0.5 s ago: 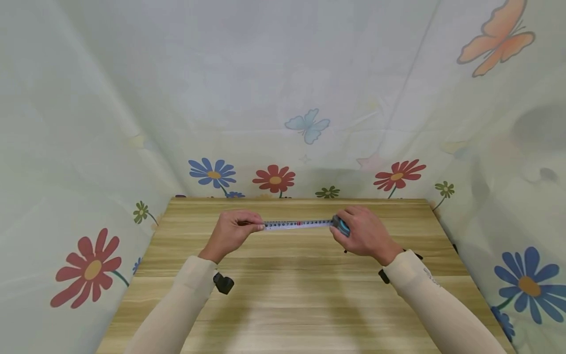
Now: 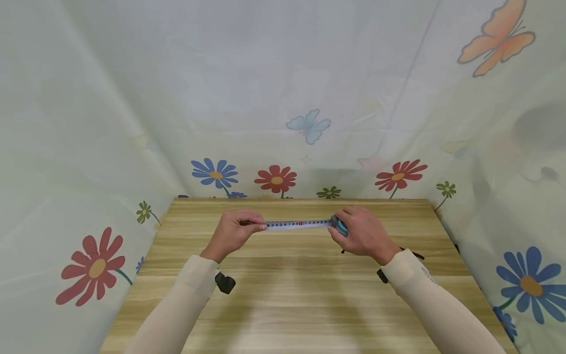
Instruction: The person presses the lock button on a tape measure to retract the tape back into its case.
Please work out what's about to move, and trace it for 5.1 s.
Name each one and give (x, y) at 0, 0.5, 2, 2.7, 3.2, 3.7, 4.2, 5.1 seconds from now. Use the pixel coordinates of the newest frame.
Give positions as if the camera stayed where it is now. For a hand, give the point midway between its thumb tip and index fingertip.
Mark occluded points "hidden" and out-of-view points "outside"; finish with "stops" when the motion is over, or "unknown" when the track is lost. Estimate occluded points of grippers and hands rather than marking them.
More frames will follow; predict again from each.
left hand: (261, 224) (262, 223) (267, 225) (271, 225) (272, 225) (273, 224) (274, 223) (277, 222)

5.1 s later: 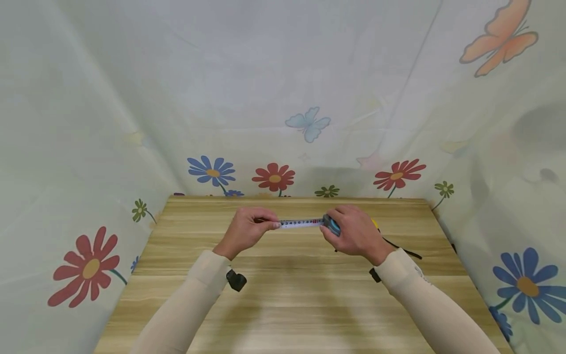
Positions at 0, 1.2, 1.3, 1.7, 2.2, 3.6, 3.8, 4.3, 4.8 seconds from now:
blue and gray tape measure: (332, 225) (328, 226) (328, 226) (327, 226) (326, 226) (323, 227) stops

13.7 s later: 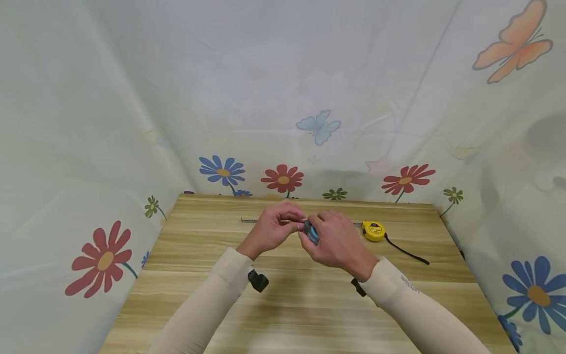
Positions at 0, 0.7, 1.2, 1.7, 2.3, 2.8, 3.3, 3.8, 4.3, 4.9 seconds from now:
blue and gray tape measure: (312, 232) (311, 235) (310, 236) (308, 240) (302, 246) (297, 256) (290, 264) (283, 270) (279, 276) (277, 279)
left hand: (300, 221) (298, 221) (300, 225) (299, 230) (295, 238) (290, 245) (284, 255) (278, 261) (275, 266) (274, 270)
right hand: (299, 230) (299, 232) (297, 233) (295, 235) (289, 245) (284, 252) (279, 262) (273, 268) (270, 272) (268, 276)

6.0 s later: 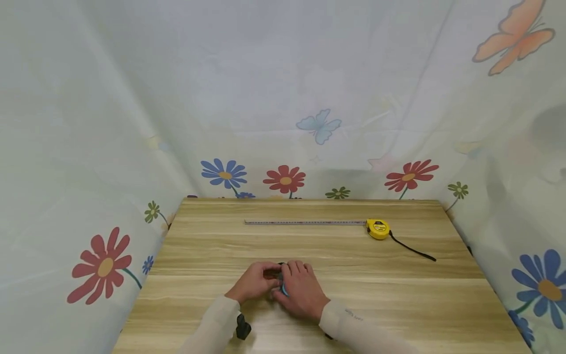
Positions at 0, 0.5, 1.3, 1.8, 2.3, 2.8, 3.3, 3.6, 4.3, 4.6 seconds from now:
left hand: (279, 273) (273, 257) (261, 239) (254, 230) (247, 226) (245, 222) stops
right hand: (273, 278) (287, 263) (322, 241) (333, 231) (350, 224) (356, 222) stops

